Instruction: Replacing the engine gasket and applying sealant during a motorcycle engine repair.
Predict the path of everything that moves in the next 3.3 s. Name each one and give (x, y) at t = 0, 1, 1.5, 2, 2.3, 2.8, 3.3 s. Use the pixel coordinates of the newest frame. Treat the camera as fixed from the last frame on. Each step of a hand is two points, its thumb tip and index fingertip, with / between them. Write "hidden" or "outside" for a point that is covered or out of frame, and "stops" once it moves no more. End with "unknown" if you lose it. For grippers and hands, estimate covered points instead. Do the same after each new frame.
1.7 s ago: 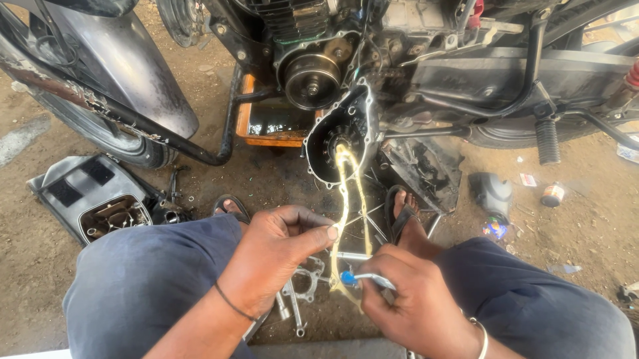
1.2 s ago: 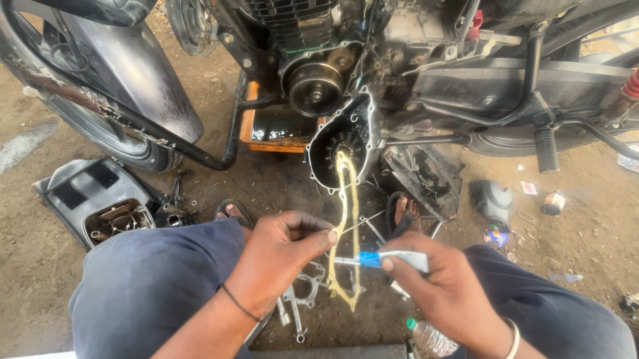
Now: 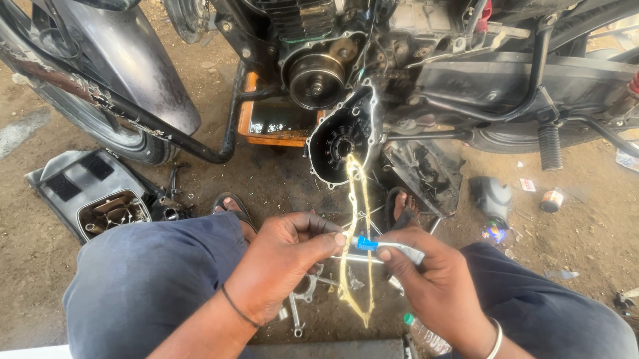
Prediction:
yellow engine cover gasket: (357, 239) (335, 229) (371, 214) (355, 200) (353, 197) (354, 198) (354, 190)
blue and silver sealant tube: (385, 248) (360, 237) (349, 237) (357, 240) (367, 248) (365, 250) (369, 255)
small white tube cap: hidden hidden hidden (511, 223) (410, 242) (384, 246) hidden
left hand: (339, 239)/(344, 239) (325, 230)/(328, 231) (345, 209)/(347, 219) (346, 204)/(349, 210) (348, 208)/(346, 209) stops
right hand: (383, 257)/(376, 248) (362, 254)/(366, 243) (360, 264)/(365, 252) (522, 236)/(515, 210) (410, 254)/(403, 230) (387, 257)/(380, 234) (376, 261)/(387, 241)

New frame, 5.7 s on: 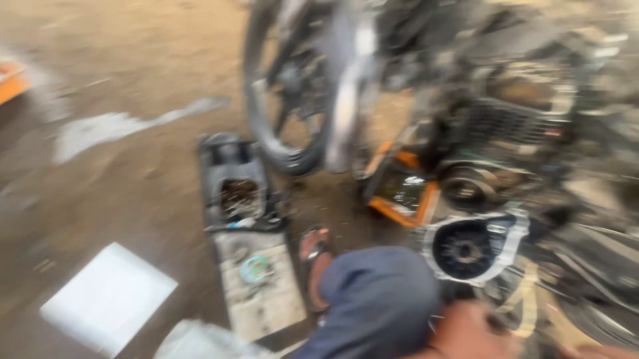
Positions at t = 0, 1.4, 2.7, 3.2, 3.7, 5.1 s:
yellow engine cover gasket: (527, 301) (475, 327) (494, 315) (485, 319) (507, 325) (503, 310)
left hand: outside/(498, 350) (464, 325)/(452, 321) (470, 319)/(453, 315) (464, 318)/(448, 314) (475, 324)/(460, 317) (489, 315)/(472, 318)
right hand: (575, 344)/(568, 322) (496, 345)/(499, 340) (527, 337)/(528, 330) (506, 334)/(514, 317) (544, 351)/(547, 342) (534, 337)/(532, 321)

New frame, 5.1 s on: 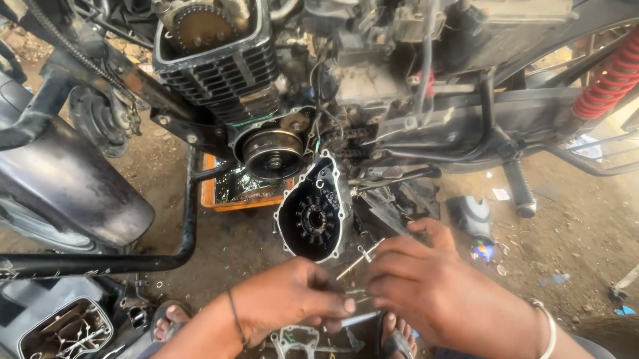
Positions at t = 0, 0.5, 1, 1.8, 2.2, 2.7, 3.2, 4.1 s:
yellow engine cover gasket: (357, 296) (338, 302) (334, 298) (340, 300) (338, 309) (320, 322) (320, 308) (321, 288)
left hand: (351, 310)/(346, 312) (324, 306)/(326, 312) (316, 304)/(317, 305) (308, 309)/(313, 311) (312, 318)/(319, 317) (329, 297)/(322, 290) (325, 286)/(321, 282) (311, 260)/(310, 263)
right hand: (390, 314)/(379, 302) (385, 316)/(387, 272) (399, 285)/(403, 268) (371, 320)/(368, 294) (357, 326)/(359, 310) (338, 317)/(341, 300) (347, 308)/(343, 296) (370, 272)/(366, 258)

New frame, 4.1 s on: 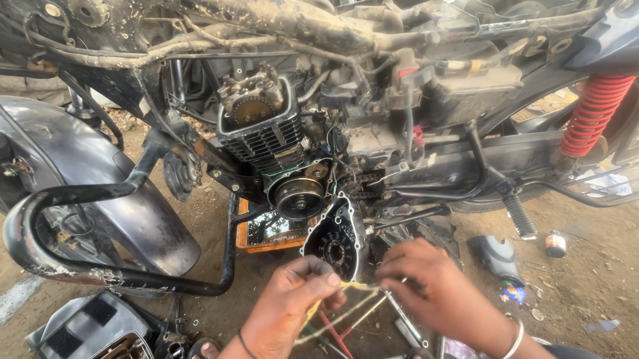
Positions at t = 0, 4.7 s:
yellow engine cover gasket: (344, 304) (380, 319)
left hand: (335, 280)/(335, 284) (302, 324)/(286, 317)
right hand: (383, 292)/(379, 280) (404, 306)/(408, 296)

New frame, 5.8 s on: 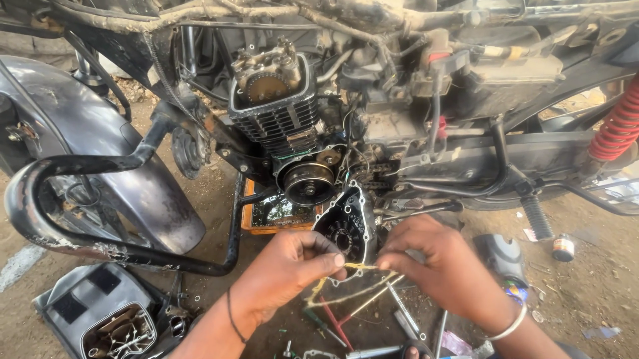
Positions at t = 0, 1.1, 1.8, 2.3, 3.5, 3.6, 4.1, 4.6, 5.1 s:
yellow engine cover gasket: (349, 282) (342, 278) (347, 286) (344, 281) (354, 257) (352, 260) (352, 267) (346, 263) (364, 285)
left hand: (339, 262)/(341, 261) (306, 250)/(311, 252) (320, 257)/(325, 258) (310, 253)/(319, 252) (280, 234)/(291, 230) (281, 233)/(291, 231) (288, 238)/(298, 235) (301, 245)/(301, 237) (362, 280)/(348, 271)
right hand: (381, 269)/(382, 257) (389, 268)/(385, 259) (365, 287)/(367, 261) (373, 282)/(374, 271) (428, 235)/(425, 228) (429, 233)/(421, 226) (408, 256)/(402, 231) (391, 268)/(393, 259) (379, 286)/(374, 274)

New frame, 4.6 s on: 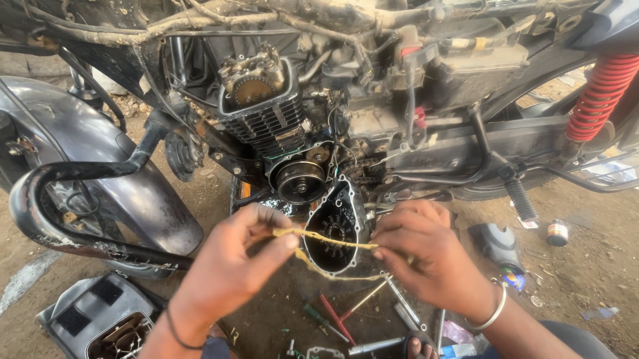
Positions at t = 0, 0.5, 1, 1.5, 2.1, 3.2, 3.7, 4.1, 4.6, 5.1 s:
yellow engine cover gasket: (335, 254) (354, 275) (349, 281) (350, 282) (349, 290) (339, 293) (338, 286) (340, 291) (345, 288) (346, 300)
left hand: (292, 239)/(293, 233) (352, 269)/(340, 264) (336, 269)/(337, 272) (332, 270)/(332, 267) (339, 277)/(338, 281) (323, 277)/(326, 279) (313, 276)/(318, 279) (315, 272)/(320, 275) (330, 263)/(321, 255) (359, 280)/(349, 279)
right hand: (378, 257)/(379, 248) (368, 275)/(362, 263) (372, 275)/(368, 267) (385, 273)/(382, 264) (375, 282)/(373, 274) (368, 292)/(372, 269) (386, 278)/(387, 268) (384, 295)/(389, 260) (371, 284)/(374, 273) (365, 290)/(365, 278)

